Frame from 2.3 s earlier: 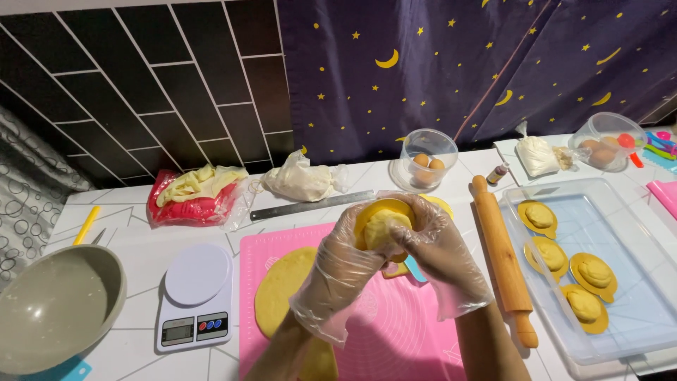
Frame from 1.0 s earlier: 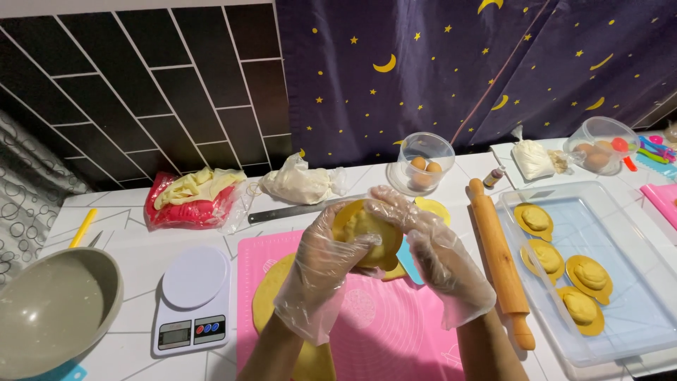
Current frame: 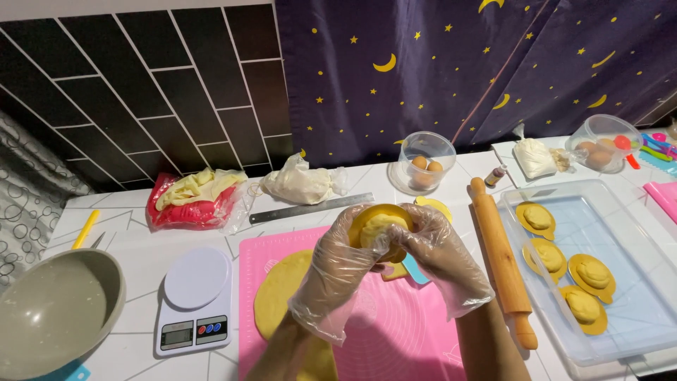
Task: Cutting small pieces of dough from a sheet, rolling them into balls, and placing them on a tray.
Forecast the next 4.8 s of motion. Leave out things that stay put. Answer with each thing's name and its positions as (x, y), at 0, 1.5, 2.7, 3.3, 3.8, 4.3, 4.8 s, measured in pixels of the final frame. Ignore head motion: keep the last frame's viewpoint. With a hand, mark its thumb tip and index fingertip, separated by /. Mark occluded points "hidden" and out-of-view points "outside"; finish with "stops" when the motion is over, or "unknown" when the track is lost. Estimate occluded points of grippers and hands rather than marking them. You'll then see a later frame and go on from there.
round pastry on gold base: (382, 232) (377, 246) (355, 215) (364, 219) (382, 235) (372, 230) (384, 233)
left hand: (395, 232)/(384, 211) (334, 262)/(357, 211) (341, 201)/(362, 199) (345, 210)/(362, 200) (366, 228)/(378, 209) (389, 224)/(374, 201) (408, 250)/(390, 221)
right hand: (378, 224)/(378, 232) (403, 203)/(372, 189) (360, 256)/(370, 184) (370, 243)/(376, 187) (368, 257)/(370, 214) (398, 239)/(370, 194) (375, 224)/(381, 236)

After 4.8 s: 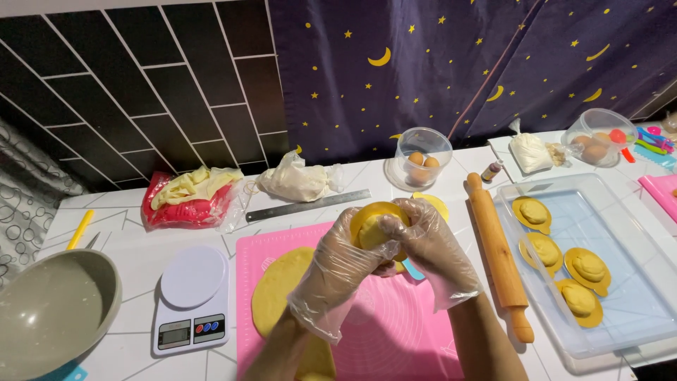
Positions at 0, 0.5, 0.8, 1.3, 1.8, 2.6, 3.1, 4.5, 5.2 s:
round pastry on gold base: (380, 230) (375, 234) (370, 230) (370, 222) (367, 219) (369, 225) (369, 228) (600, 227) (573, 214)
left hand: (404, 247)/(386, 218) (381, 222)/(376, 212) (373, 213)/(375, 207) (383, 221)/(369, 197) (377, 214)/(361, 196) (367, 217)/(359, 206) (349, 211)/(361, 197) (331, 286)/(322, 253) (323, 280)/(316, 248)
right hand: (371, 221)/(377, 233) (383, 211)/(391, 240) (382, 206)/(378, 236) (370, 208)/(362, 225) (358, 218)/(353, 208) (365, 219)/(371, 219) (391, 202)/(390, 224) (620, 236)/(623, 240) (602, 251)/(595, 238)

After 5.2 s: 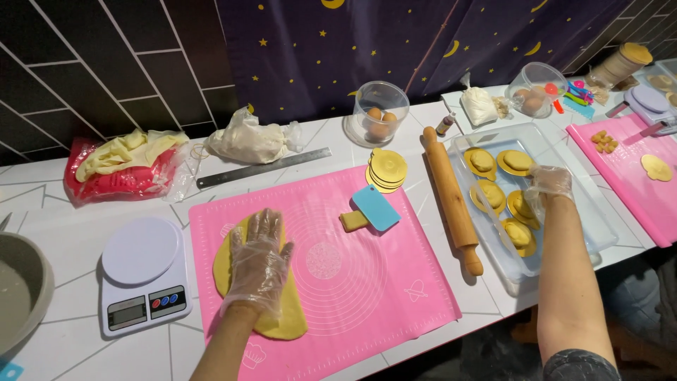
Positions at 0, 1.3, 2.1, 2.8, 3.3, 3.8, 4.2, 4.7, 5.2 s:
blue plastic dough scraper: (376, 208) (391, 211) (404, 201) (400, 202) (399, 201) (397, 201) (395, 201) (387, 207) (329, 226)
small strip of dough: (353, 220) (362, 219) (376, 218) (344, 236) (353, 224) (344, 223) (331, 226) stops
left hand: (287, 242)/(277, 211) (360, 229)/(345, 208) (387, 218)/(389, 213) (331, 231)/(322, 217) (356, 225)/(352, 223) (349, 235)/(327, 220) (338, 239)/(324, 215) (315, 236)/(308, 243) (318, 246)/(324, 229)
right hand: (538, 193)/(532, 183) (375, 206)/(385, 194) (398, 192)/(405, 193) (393, 195)/(399, 195) (394, 196)/(401, 195) (394, 197)/(401, 194) (393, 196)/(399, 193) (388, 203)/(395, 193) (345, 232)/(344, 200)

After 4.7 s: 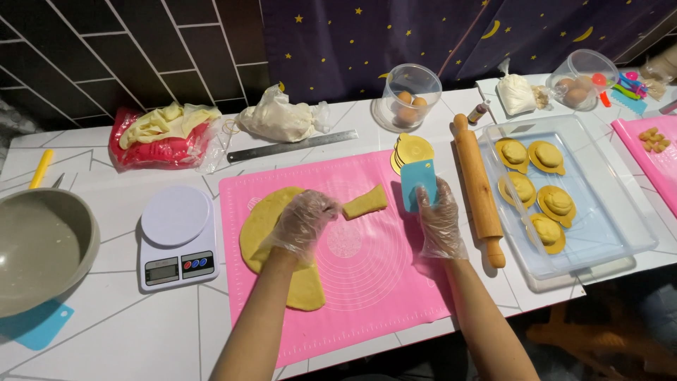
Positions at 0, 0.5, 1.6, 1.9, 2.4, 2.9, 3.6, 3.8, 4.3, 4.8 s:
blue plastic dough scraper: (418, 185) (365, 201) (366, 210) (359, 187) (418, 174) stops
small square dough piece: hidden hidden hidden (349, 215) (275, 185) (341, 217) stops
left hand: (339, 214)/(332, 221) (342, 224)/(349, 208) (353, 212)/(347, 204) (352, 212)/(349, 202) (299, 189)/(294, 180) (338, 215)/(335, 201) (186, 255)/(138, 245) (183, 259)/(138, 246) (189, 252)/(134, 243) (347, 219)/(331, 210)
right hand: (416, 186)/(424, 177) (370, 212)/(372, 180) (372, 212)/(377, 196) (355, 196)/(360, 172) (419, 174)/(425, 164) stops

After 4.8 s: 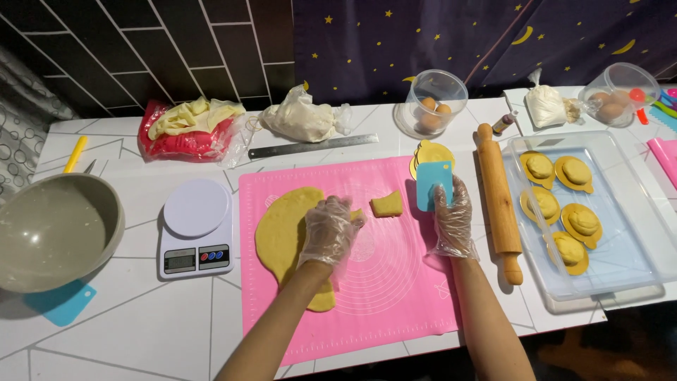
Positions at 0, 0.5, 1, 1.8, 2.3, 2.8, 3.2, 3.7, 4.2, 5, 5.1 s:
small square dough piece: (355, 216) (334, 211) (202, 204) (195, 209) stops
left hand: (362, 223)/(347, 213) (347, 214)/(343, 206) (216, 200)/(204, 201) (388, 219)/(380, 193) (398, 220)/(391, 215) (401, 242)/(392, 208) (400, 265)/(380, 229) (397, 257)/(377, 222) (399, 246)/(384, 206) (399, 270)/(372, 227) (402, 266)/(375, 222)

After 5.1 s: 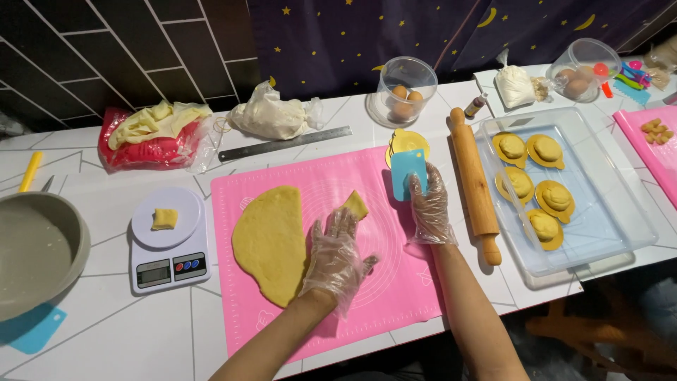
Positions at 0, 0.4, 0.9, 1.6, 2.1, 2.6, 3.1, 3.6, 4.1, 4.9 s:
blue plastic dough scraper: (408, 175) (409, 174) (405, 176) (361, 204) (358, 205) (357, 210) (338, 185) (390, 172) stops
small square dough piece: hidden hidden hidden hidden hidden hidden hidden (348, 224) (265, 198) (173, 207)
left hand: (381, 257)/(352, 216) (384, 233)/(367, 195) (378, 252)/(356, 215) (346, 223)/(334, 200) (346, 225)/(337, 203) (345, 224)/(336, 203) (338, 229)/(335, 207) (347, 230)/(345, 218) (281, 204)/(274, 196) (303, 203)/(295, 185)
right hand: (409, 173)/(415, 164) (409, 173)/(415, 163) (407, 175)/(414, 164) (358, 210)/(365, 193) (357, 213)/(364, 199) (357, 227)/(363, 210) (341, 191)/(347, 183) (390, 168)/(389, 164) stops

